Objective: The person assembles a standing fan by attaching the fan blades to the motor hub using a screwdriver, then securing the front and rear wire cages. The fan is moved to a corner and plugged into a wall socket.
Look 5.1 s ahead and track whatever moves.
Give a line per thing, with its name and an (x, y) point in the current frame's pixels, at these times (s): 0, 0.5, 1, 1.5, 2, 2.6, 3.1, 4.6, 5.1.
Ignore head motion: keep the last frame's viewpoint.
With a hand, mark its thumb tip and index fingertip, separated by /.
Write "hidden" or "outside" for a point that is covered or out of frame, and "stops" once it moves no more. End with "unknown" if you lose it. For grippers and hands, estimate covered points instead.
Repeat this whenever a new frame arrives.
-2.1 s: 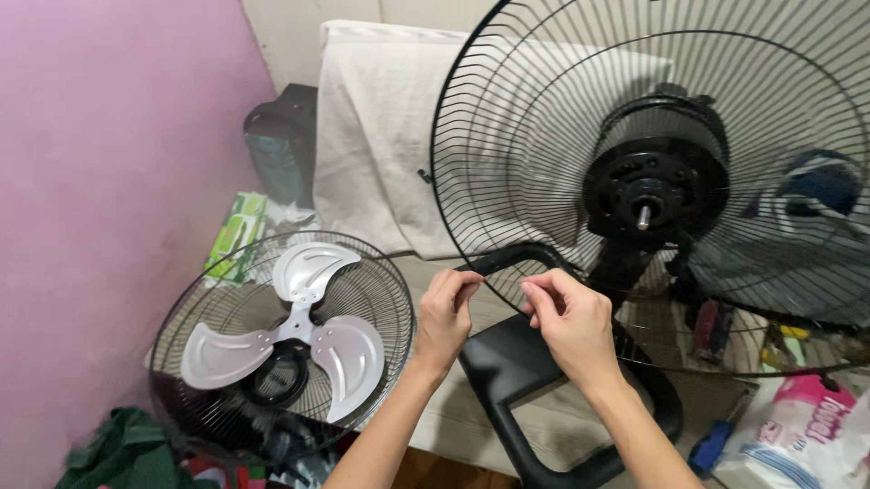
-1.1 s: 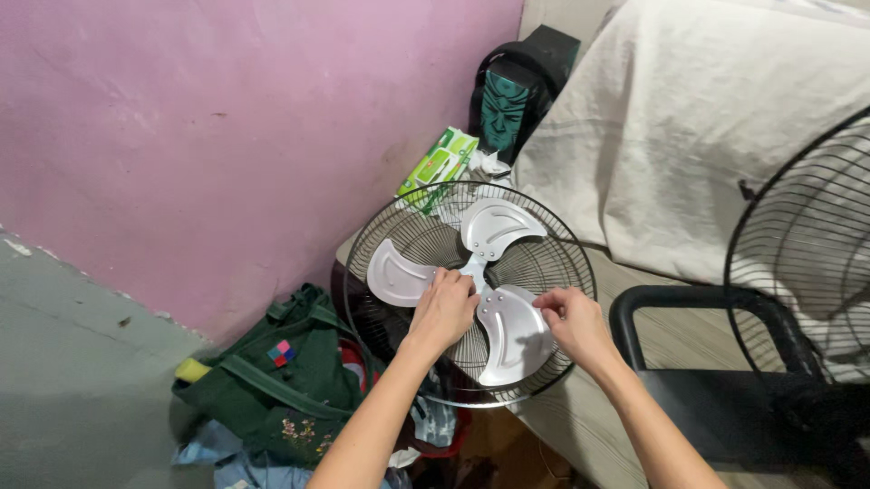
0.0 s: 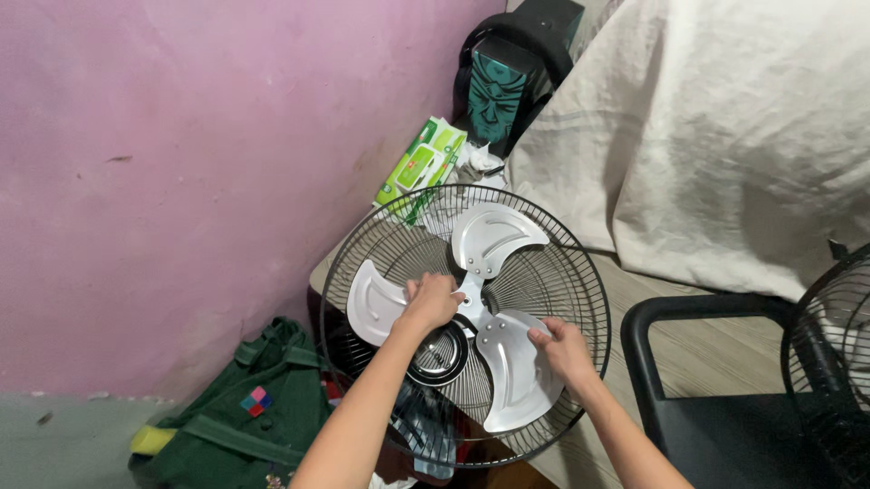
silver three-blade fan propeller: (469, 299) (489, 249) (551, 267) (605, 296) (780, 399) outside outside outside outside
left hand: (463, 297)/(455, 293) (487, 246)/(470, 244) (555, 269)/(547, 260) (594, 303)/(603, 283) (732, 375)/(742, 353) outside outside outside outside
right hand: (531, 330)/(527, 332) (577, 277)/(581, 273) (683, 322)/(675, 306) (760, 430)/(748, 396) outside outside outside outside outside

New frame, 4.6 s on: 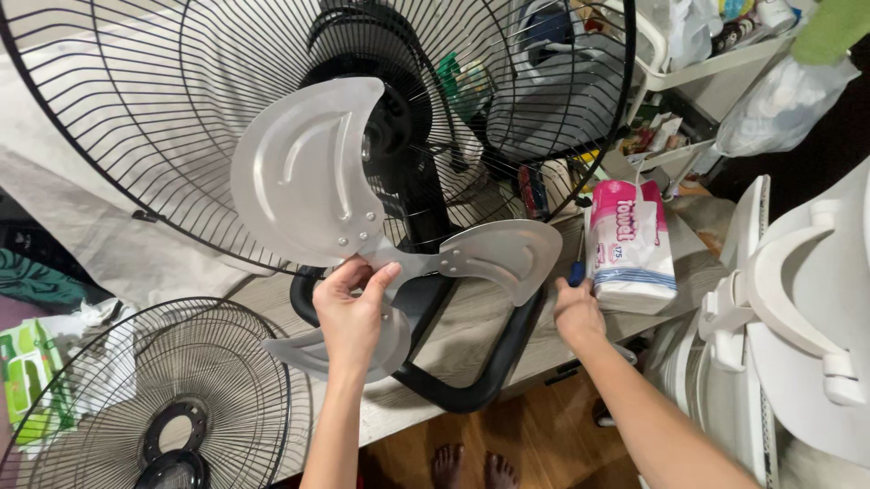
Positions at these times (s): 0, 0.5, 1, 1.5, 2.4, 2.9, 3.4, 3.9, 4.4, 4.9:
silver three-blade fan propeller: (390, 266) (394, 265) (396, 263) (373, 251) (372, 210) (331, 221) (341, 215) stops
blue-handled screwdriver: (578, 273) (582, 274) (618, 213) (676, 140) (504, 105) (446, 179) (442, 203) (434, 200) (436, 198) (492, 176)
left hand: (393, 267)/(384, 275) (398, 266)/(385, 277) (394, 265)/(370, 245) (357, 263)/(366, 262) (363, 224)/(369, 206) (335, 241)/(321, 197) (343, 229)/(347, 212) (351, 230)/(347, 206) (356, 229)/(347, 198) (354, 221)/(321, 179)
right hand: (566, 300)/(559, 285) (574, 274)/(574, 262) (592, 216)/(612, 198) (630, 137)/(659, 107) (488, 106)/(498, 84) (407, 155)/(402, 167) (403, 165)/(390, 177) (390, 160)/(399, 178) (387, 155)/(392, 172) (446, 150)/(453, 171)

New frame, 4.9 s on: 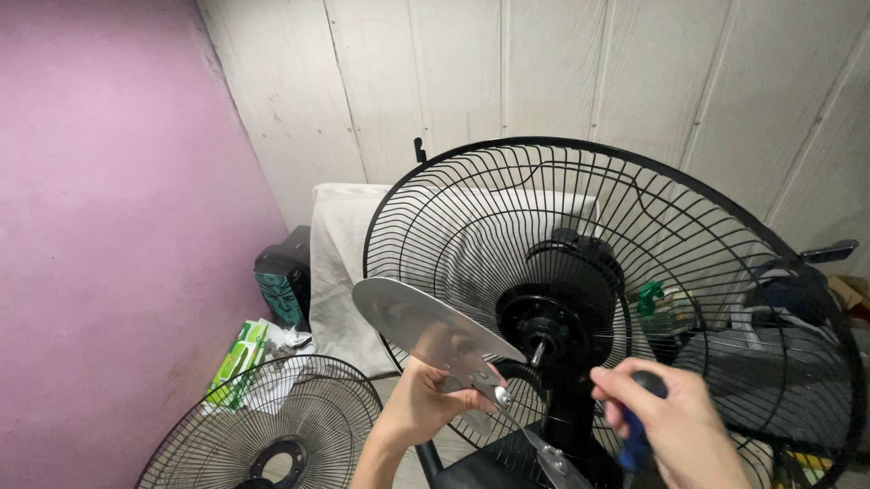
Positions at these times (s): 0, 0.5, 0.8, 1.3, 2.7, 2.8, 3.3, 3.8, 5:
silver three-blade fan propeller: (489, 388) (497, 383) (507, 378) (533, 381) (537, 386) (535, 385) (537, 387) (533, 384) (534, 379)
blue-handled screwdriver: (640, 424) (691, 402) (698, 414) (715, 391) (749, 361) (771, 360) (792, 367) (751, 357) (713, 331)
left hand: (492, 395)/(485, 349) (493, 389)/(502, 370) (514, 392)/(509, 367) (540, 399)/(536, 377) (538, 393)/(529, 381) (537, 390)/(530, 376) (538, 390)/(532, 370) (538, 390)/(527, 367) (536, 382)/(530, 370)
right hand: (601, 375)/(601, 396) (620, 391)/(629, 393) (635, 446)/(637, 397) (643, 408)/(654, 373) (668, 369)/(719, 370) (686, 352)/(727, 367) (706, 330)/(731, 371) (674, 335)/(699, 357) (641, 311)/(665, 332)

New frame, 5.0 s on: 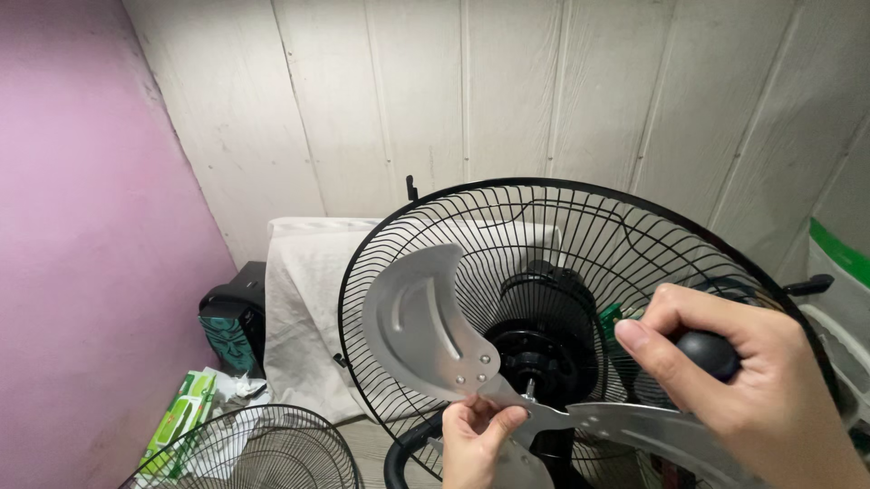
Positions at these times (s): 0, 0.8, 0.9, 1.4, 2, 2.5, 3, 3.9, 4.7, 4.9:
silver three-blade fan propeller: (519, 409) (524, 406) (523, 407) (526, 407) (531, 413) (537, 410) (529, 422) (525, 415) stops
blue-handled screwdriver: (704, 357) (691, 352) (686, 353) (676, 347) (685, 238) (720, 256) (721, 306) (690, 316) (686, 306) (702, 313)
left hand: (522, 413)/(514, 400) (527, 413)/(518, 398) (529, 413)/(518, 399) (530, 410)/(521, 398) (538, 421)/(523, 408) (546, 415)/(531, 416) (541, 430)/(531, 419) (534, 422)/(522, 405) (523, 415)/(512, 399) (526, 414)/(520, 400)
right hand: (634, 340)/(658, 360) (624, 334)/(648, 355) (617, 333)/(638, 356) (610, 326)/(630, 347) (628, 221)/(631, 191) (650, 222)/(659, 209) (648, 264)/(651, 251) (628, 268)/(633, 259) (619, 255)/(620, 232) (632, 257)/(637, 227)

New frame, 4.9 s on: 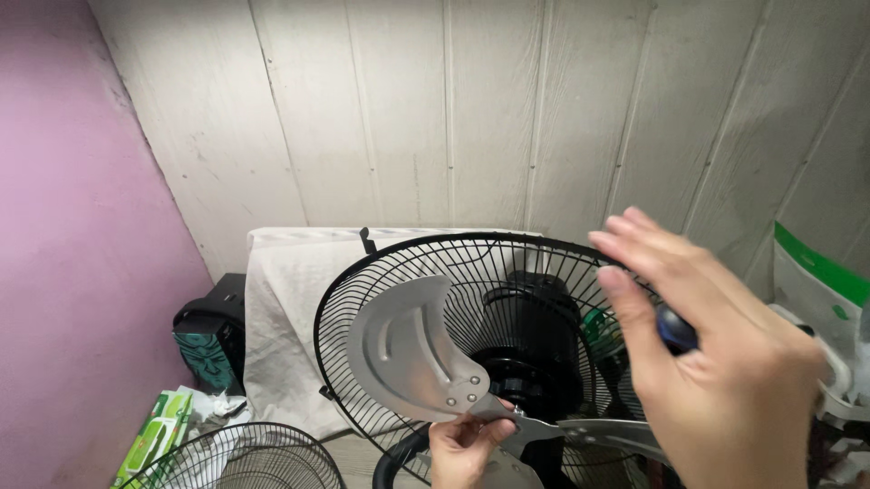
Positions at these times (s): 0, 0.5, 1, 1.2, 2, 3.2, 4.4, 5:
blue-handled screwdriver: (674, 327) (625, 324) (583, 330) (580, 330) (566, 329) (573, 331) (582, 336) (573, 331)
right hand: (608, 273)/(612, 243) (628, 315)/(661, 279) (572, 299)/(589, 286) (568, 298)/(583, 288) (583, 304)/(557, 249) (562, 326)/(598, 296) (571, 325)/(624, 310) (577, 330)/(554, 276)

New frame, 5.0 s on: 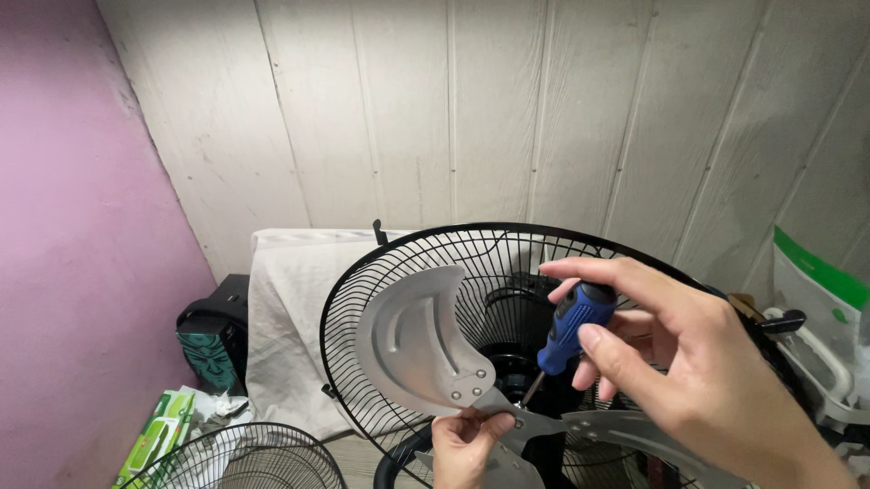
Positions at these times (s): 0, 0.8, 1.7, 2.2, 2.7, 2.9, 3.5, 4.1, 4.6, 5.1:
blue-handled screwdriver: (571, 333) (570, 336) (556, 334) (554, 339) (556, 333) (557, 337) (551, 342) (559, 340) (550, 337) (562, 349)
right hand: (574, 332)/(552, 278) (543, 312)/(578, 271) (539, 335)/(562, 285) (562, 329)/(537, 295) (547, 337)/(553, 284) (541, 337)/(579, 299) (567, 329)/(527, 289) (525, 324)/(575, 294) (549, 331)/(528, 264) (524, 321)/(590, 322)

